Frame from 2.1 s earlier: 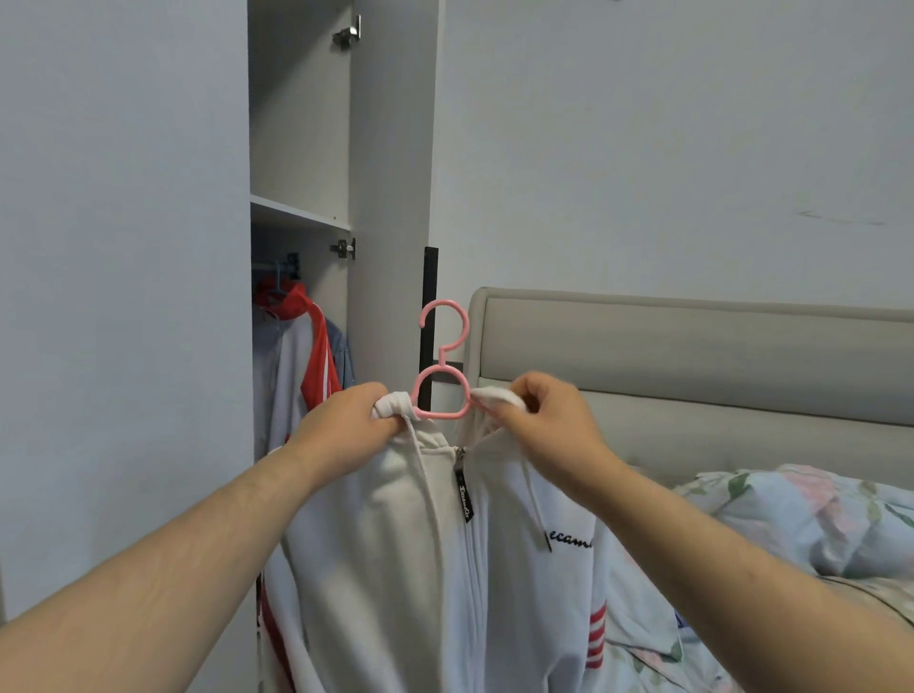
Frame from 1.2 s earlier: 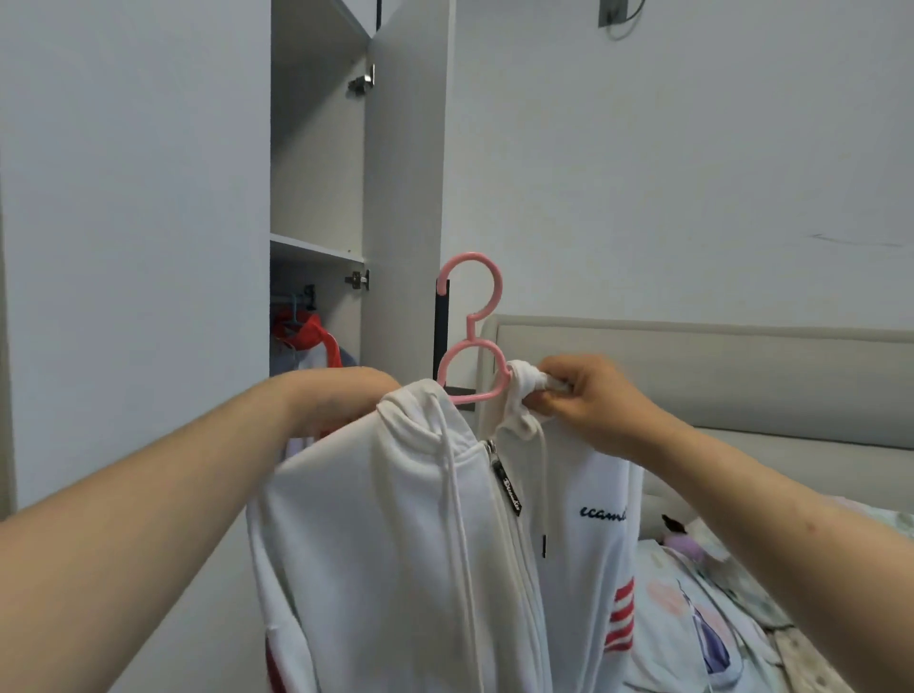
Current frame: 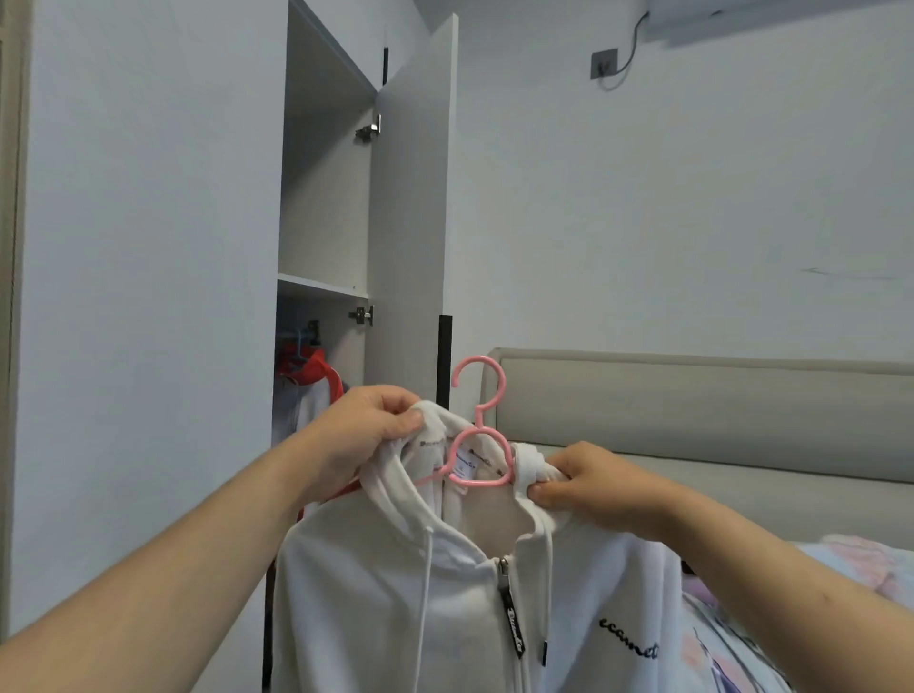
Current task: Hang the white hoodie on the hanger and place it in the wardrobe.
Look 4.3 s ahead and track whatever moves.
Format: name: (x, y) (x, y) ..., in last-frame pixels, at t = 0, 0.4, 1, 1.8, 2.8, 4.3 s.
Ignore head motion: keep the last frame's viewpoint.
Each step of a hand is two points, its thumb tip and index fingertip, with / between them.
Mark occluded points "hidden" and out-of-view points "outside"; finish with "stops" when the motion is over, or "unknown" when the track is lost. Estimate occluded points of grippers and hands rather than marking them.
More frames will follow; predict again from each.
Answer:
white zip hoodie: (478, 586) (481, 601) (486, 599) (478, 619) (475, 641) (362, 520)
pink plastic hanger: (480, 440) (486, 441) (504, 423) (491, 430) (475, 433) (377, 453)
left hand: (420, 419)/(431, 428) (438, 468)/(420, 465) (414, 426)/(415, 399) (408, 486)/(384, 478) (394, 496)/(383, 471) (335, 476)/(331, 471)
right hand: (533, 496)/(548, 505) (539, 483)/(531, 475) (553, 483)/(561, 488) (585, 529)/(576, 489) (577, 508)/(588, 505) (414, 473)/(416, 477)

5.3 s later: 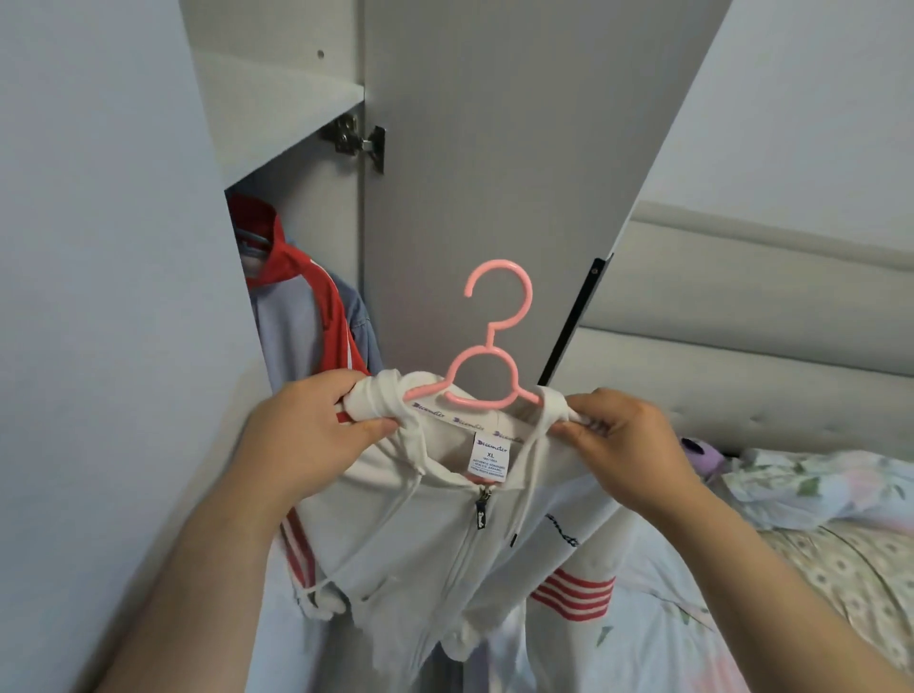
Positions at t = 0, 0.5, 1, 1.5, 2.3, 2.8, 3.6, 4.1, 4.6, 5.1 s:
white zip hoodie: (457, 536) (449, 511) (465, 492) (449, 401) (405, 378) (404, 367) (373, 360) (343, 355) (332, 357) (315, 360)
pink plastic hanger: (486, 361) (481, 346) (469, 345) (429, 292) (377, 262) (369, 256) (302, 213) (268, 209) (249, 214) (238, 220)
left hand: (397, 427)/(384, 396) (385, 423)/(378, 380) (395, 396)/(370, 385) (368, 340)/(341, 338) (308, 326)/(286, 309) (285, 316)/(285, 292) (254, 226)/(199, 198) (192, 220)/(116, 200) (169, 217)/(112, 220) (184, 231)/(102, 210)
right hand: (554, 425)/(550, 417) (551, 409)/(551, 379) (527, 410)/(546, 413) (479, 349)/(490, 352) (437, 311)/(445, 312) (441, 323)/(434, 320) (357, 275)/(367, 282) (341, 267)/(351, 275) (331, 263)/(336, 272) (304, 266)/(300, 267)

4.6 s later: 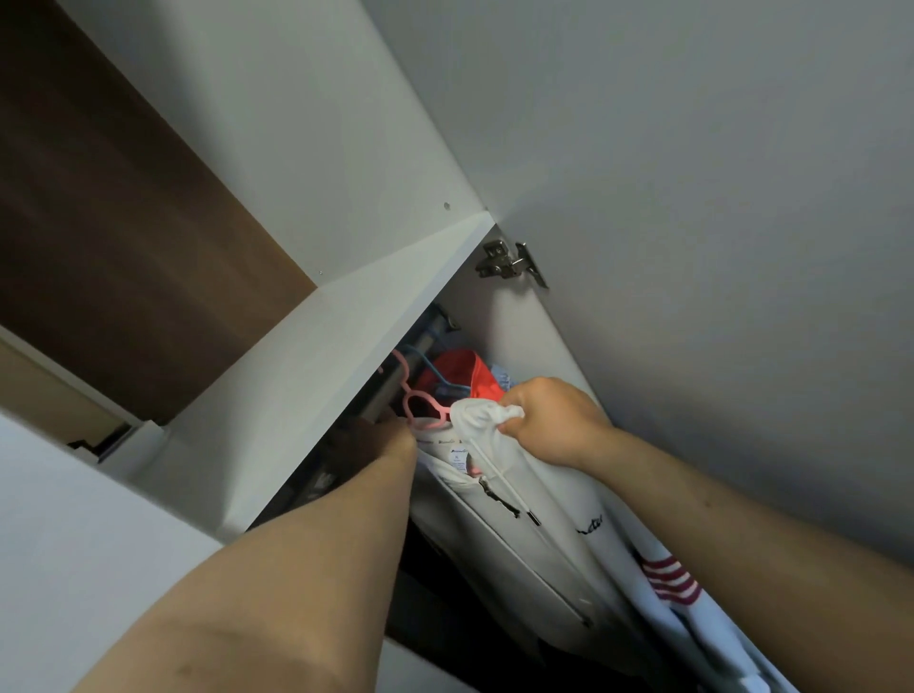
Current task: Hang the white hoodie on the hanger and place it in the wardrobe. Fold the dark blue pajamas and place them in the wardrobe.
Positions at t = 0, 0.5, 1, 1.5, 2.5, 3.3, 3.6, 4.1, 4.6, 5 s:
white zip hoodie: (550, 529) (539, 526) (534, 523) (550, 537) (509, 535) (515, 540) (515, 540) hidden hidden hidden
pink plastic hanger: (418, 400) (421, 401) (410, 419) (408, 421) (399, 423) hidden hidden hidden hidden hidden
left hand: (381, 413)/(355, 425) (395, 419)/(348, 421) (397, 424)/(347, 421) (409, 424)/(350, 423) (569, 470)/(511, 413) outside/(860, 653) outside outside unknown
right hand: (512, 419)/(522, 427) (499, 417)/(497, 417) (492, 435)/(488, 434) (489, 454)/(491, 454) (615, 485)/(596, 440) outside unknown

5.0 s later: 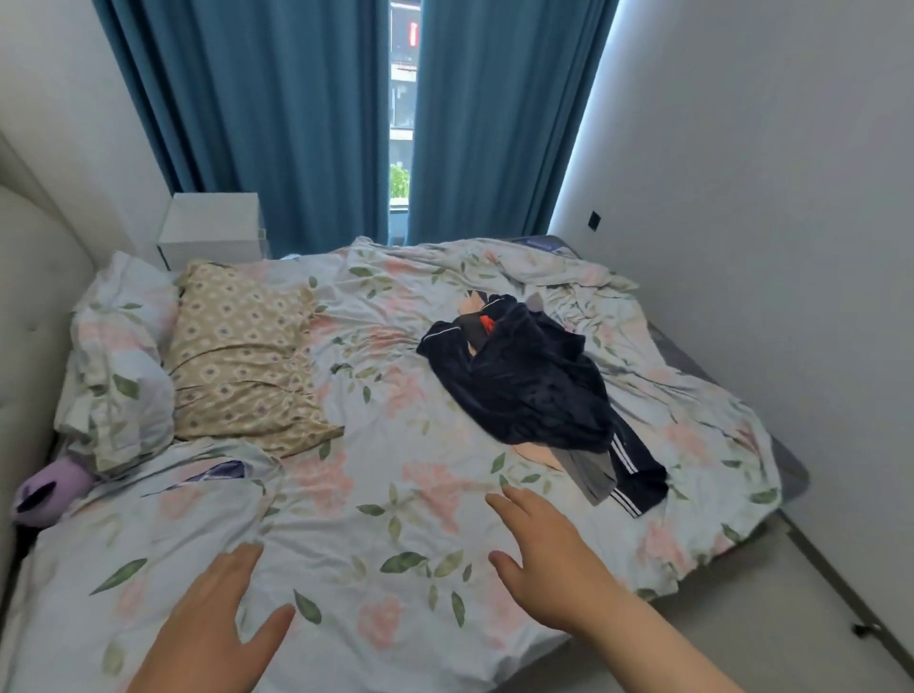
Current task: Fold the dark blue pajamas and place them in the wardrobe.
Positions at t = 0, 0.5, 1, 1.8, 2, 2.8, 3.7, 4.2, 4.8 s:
dark blue velvet pajama top: (526, 380) (526, 380) (526, 380) (526, 380) (526, 380) (536, 385) (588, 417) (589, 445) (609, 444)
left hand: (296, 593)/(259, 528) (504, 477)/(467, 430) (573, 440)/(535, 397) (612, 404)/(586, 374) (618, 401)/(590, 379) (568, 422)/(553, 430) (587, 459)/(585, 452) (581, 462)/(574, 457) (634, 500)/(630, 485)
right hand: (489, 544)/(485, 485) (654, 471)/(647, 427) (703, 439)/(696, 400) (723, 416)/(718, 389) (703, 407)/(695, 382) (585, 422)/(577, 417) (634, 412)/(635, 412) (614, 481)/(612, 481) (595, 446)/(581, 419)

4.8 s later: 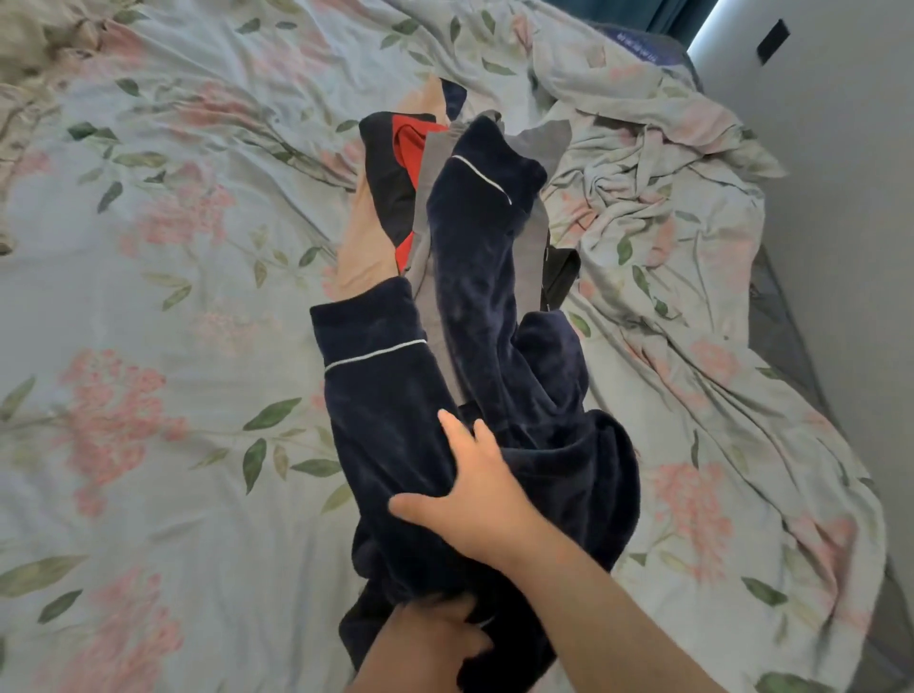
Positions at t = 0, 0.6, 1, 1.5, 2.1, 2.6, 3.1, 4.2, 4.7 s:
dark blue velvet pajama top: (478, 486) (577, 548) (639, 543) (512, 541) (508, 550) (489, 555) (455, 526) hidden hidden
left hand: (461, 633)/(486, 583) (440, 514)/(391, 453) (564, 571)/(580, 562) (340, 527)/(369, 491) (463, 559)/(454, 527) (316, 547)/(340, 514) (194, 479)/(208, 423) unknown
right hand: (390, 502)/(430, 408) (726, 582)/(720, 570) (622, 534)/(614, 497) (590, 560)/(632, 546) (561, 484)/(543, 442) (537, 428)/(520, 396) (563, 336)/(551, 337) unknown

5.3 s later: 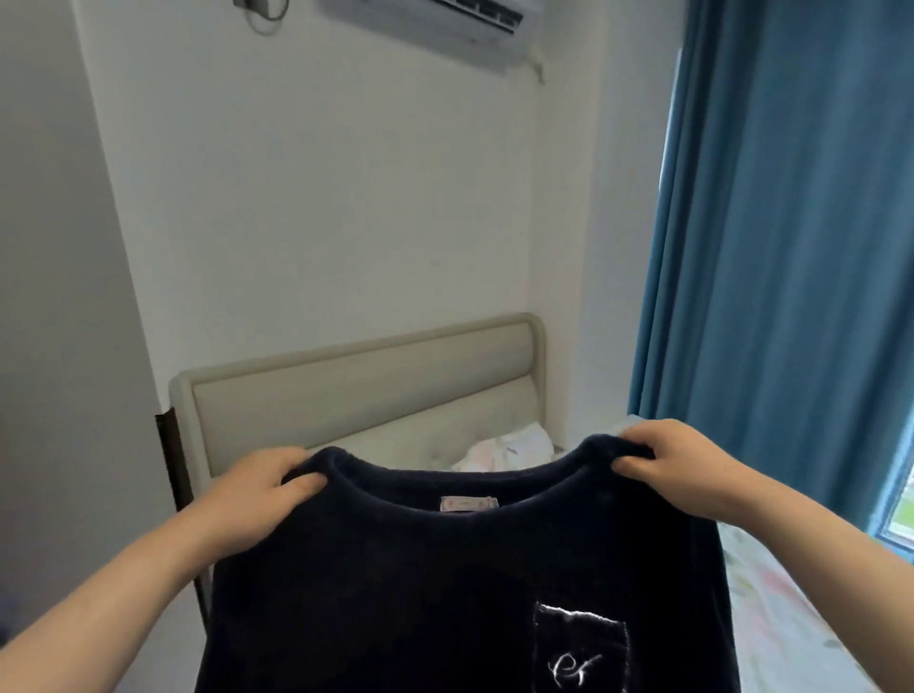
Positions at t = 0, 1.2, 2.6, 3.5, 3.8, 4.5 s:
dark blue velvet pajama top: (464, 600) (383, 681) (385, 663) outside outside outside
left hand: (325, 473)/(327, 493) (323, 590)/(317, 600) (330, 591)/(322, 603) outside outside outside
right hand: (613, 464)/(617, 473) (440, 565)/(439, 568) (424, 570)/(428, 567) (500, 656)/(503, 634) outside (575, 658)/(564, 657)

